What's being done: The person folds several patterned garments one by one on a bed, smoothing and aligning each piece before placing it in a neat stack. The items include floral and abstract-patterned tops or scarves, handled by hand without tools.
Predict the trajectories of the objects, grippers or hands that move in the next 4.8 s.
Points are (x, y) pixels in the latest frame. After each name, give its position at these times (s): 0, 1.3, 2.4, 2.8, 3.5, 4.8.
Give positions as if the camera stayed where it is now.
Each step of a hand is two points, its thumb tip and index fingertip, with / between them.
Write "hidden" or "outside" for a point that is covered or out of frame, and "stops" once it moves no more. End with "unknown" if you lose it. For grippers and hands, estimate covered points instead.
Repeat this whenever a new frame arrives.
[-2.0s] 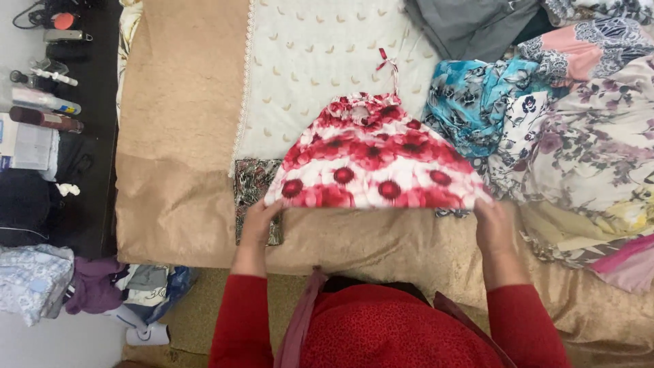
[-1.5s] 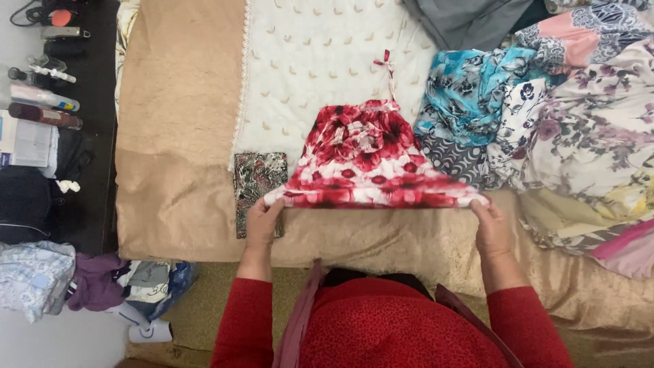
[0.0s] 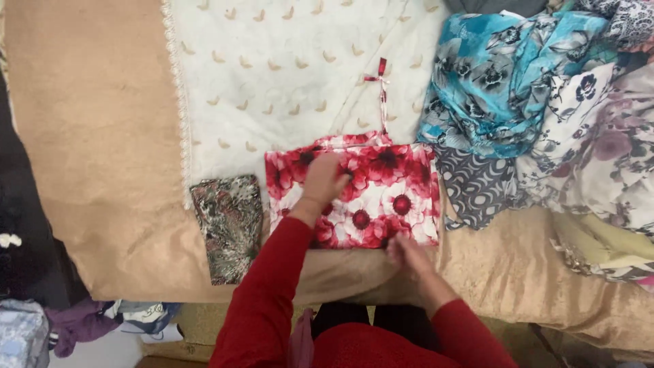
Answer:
red and white floral top: (354, 194) (381, 211) (359, 196) (359, 201) (355, 222) (358, 198)
left hand: (345, 175)/(342, 156) (331, 271)/(322, 245) (338, 249)/(323, 221) (328, 246)/(331, 225) (329, 273)/(330, 250) (328, 200)/(324, 192)
right hand: (386, 231)/(389, 240) (427, 269)/(429, 243) (398, 239)/(401, 223) (414, 247)/(410, 234) (406, 248)/(403, 238) (400, 206)/(411, 199)

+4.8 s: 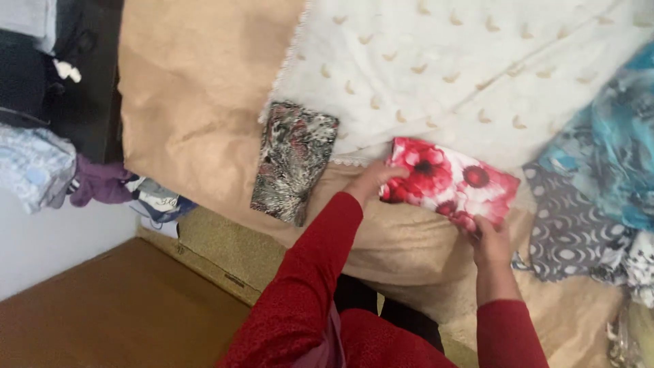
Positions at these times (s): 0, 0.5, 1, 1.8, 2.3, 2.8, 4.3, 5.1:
red and white floral top: (450, 184) (378, 177) (237, 158) (225, 167) (220, 161) stops
white top with purple flowers: outside outside outside outside outside outside (513, 242) (461, 236)
left hand: (411, 172)/(405, 163) (339, 200)/(335, 184) (223, 205)/(222, 201) (254, 216)/(259, 224) (423, 250)/(419, 251) (424, 258)/(418, 260) (456, 254)/(442, 242) (429, 282)/(429, 277)
right hand: (472, 213)/(485, 211) (421, 185)/(435, 177) (281, 172)/(284, 150) (404, 238)/(404, 235) (504, 258)/(501, 258) outside (464, 314)/(466, 297) (573, 274)/(580, 268)

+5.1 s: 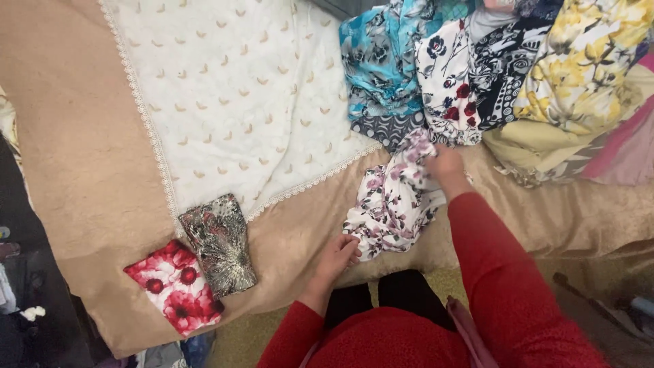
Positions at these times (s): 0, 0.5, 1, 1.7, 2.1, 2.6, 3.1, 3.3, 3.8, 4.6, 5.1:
white top with purple flowers: (394, 200) (399, 212) (366, 278) (300, 288) (317, 199) (326, 235) (366, 224) (348, 250) (354, 248) (366, 265) (379, 251)
left hand: (357, 242)/(358, 239) (370, 248)/(374, 227) (356, 309)/(340, 265) outside (302, 359)/(272, 294) (244, 214)/(245, 207) (383, 338)/(378, 305) (340, 319)/(318, 292) (339, 313)/(324, 286) (347, 326)/(342, 303) (369, 357)/(351, 317)
right hand: (422, 162)/(426, 155) (396, 242)/(396, 221) (378, 272)/(384, 201) (356, 238)/(362, 229) (309, 247)/(281, 169) (385, 314)/(354, 296) (368, 223)/(366, 196) (354, 318)/(331, 301) (374, 296)/(364, 275) (363, 289)/(360, 277) (394, 259)/(386, 232)

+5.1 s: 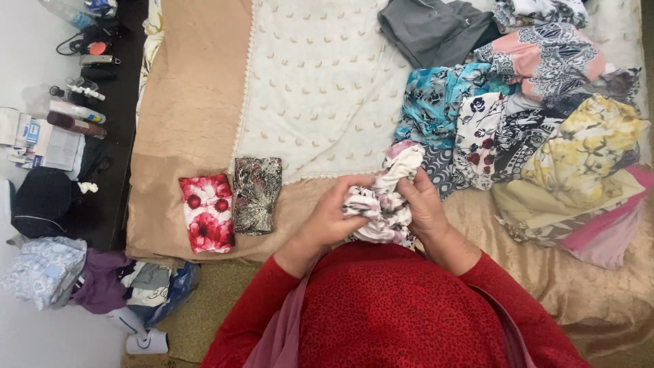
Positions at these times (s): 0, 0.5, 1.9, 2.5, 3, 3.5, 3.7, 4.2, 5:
white top with purple flowers: (386, 202) (389, 208) (380, 199) (375, 203) (383, 195) (375, 186) (369, 182) (364, 178) (352, 140)
left hand: (368, 221)/(369, 187) (376, 207)/(381, 196) (307, 193)/(314, 178) (342, 210)/(345, 203) (374, 221)/(365, 209) (335, 171)/(334, 158) (322, 148)/(318, 137) (337, 208)/(326, 194) (263, 80)/(257, 88)
right hand: (402, 182)/(402, 168) (390, 214)/(397, 183) (447, 190)/(443, 184) (388, 212)/(390, 209) (383, 187)/(391, 171) (411, 168)/(417, 156) (425, 152)/(421, 148) (412, 187)/(414, 200) (452, 57)/(460, 70)

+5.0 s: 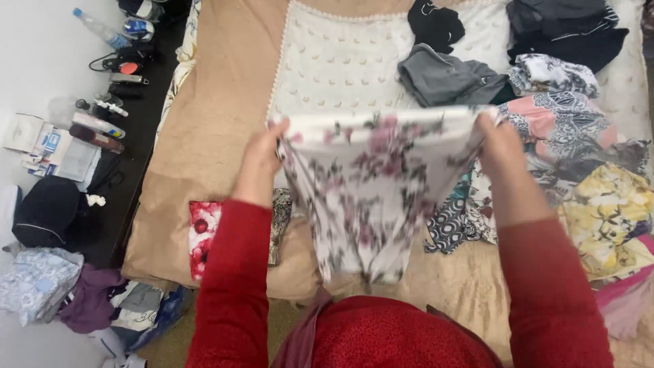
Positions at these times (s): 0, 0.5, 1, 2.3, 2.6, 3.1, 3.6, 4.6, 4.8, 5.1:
white top with purple flowers: (373, 184) (370, 116) (359, 200) (351, 191) (353, 213) (355, 209) (362, 147) (366, 149) (361, 125) (351, 149)
left hand: (293, 120)/(284, 125) (272, 146)/(274, 138) (311, 249)/(298, 246) (280, 233)/(272, 222) (292, 265)/(291, 259) (280, 221)/(289, 209) (245, 133)/(239, 116) (241, 86)/(230, 77) (232, 104)/(221, 95) (262, 195)/(254, 190)
right hand: (478, 116)/(483, 127) (483, 141)/(487, 159) (415, 250)/(417, 253) (448, 227)/(444, 230) (446, 255)/(450, 248) (438, 199)/(440, 202) (520, 90)/(537, 96) (506, 53)/(509, 47) (509, 65)/(506, 60) (469, 173)/(458, 171)

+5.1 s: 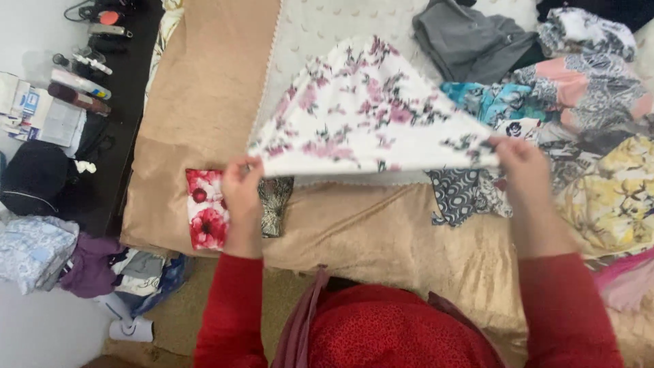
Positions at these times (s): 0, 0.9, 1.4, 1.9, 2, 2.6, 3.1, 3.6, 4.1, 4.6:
white top with purple flowers: (368, 118) (363, 219) (363, 190) (366, 178) (365, 178) (367, 190) (384, 135) (371, 185) (373, 192) (372, 214)
left hand: (266, 168)/(257, 162) (287, 292)/(289, 286) (293, 198)/(289, 196) (306, 155)/(301, 152) (320, 155)/(319, 154) (386, 165)/(374, 164) (358, 101)/(352, 114) (332, 202)/(327, 213) (342, 237)/(341, 216) (333, 247)/(334, 240)
right hand: (498, 148)/(485, 145) (454, 293)/(449, 290) (442, 191)/(442, 189) (423, 155)/(428, 154) (410, 170)/(412, 175) (395, 216)/(391, 224) (433, 157)/(432, 158) (409, 223)/(419, 227) (398, 242)/(401, 222) (406, 261)/(406, 251)

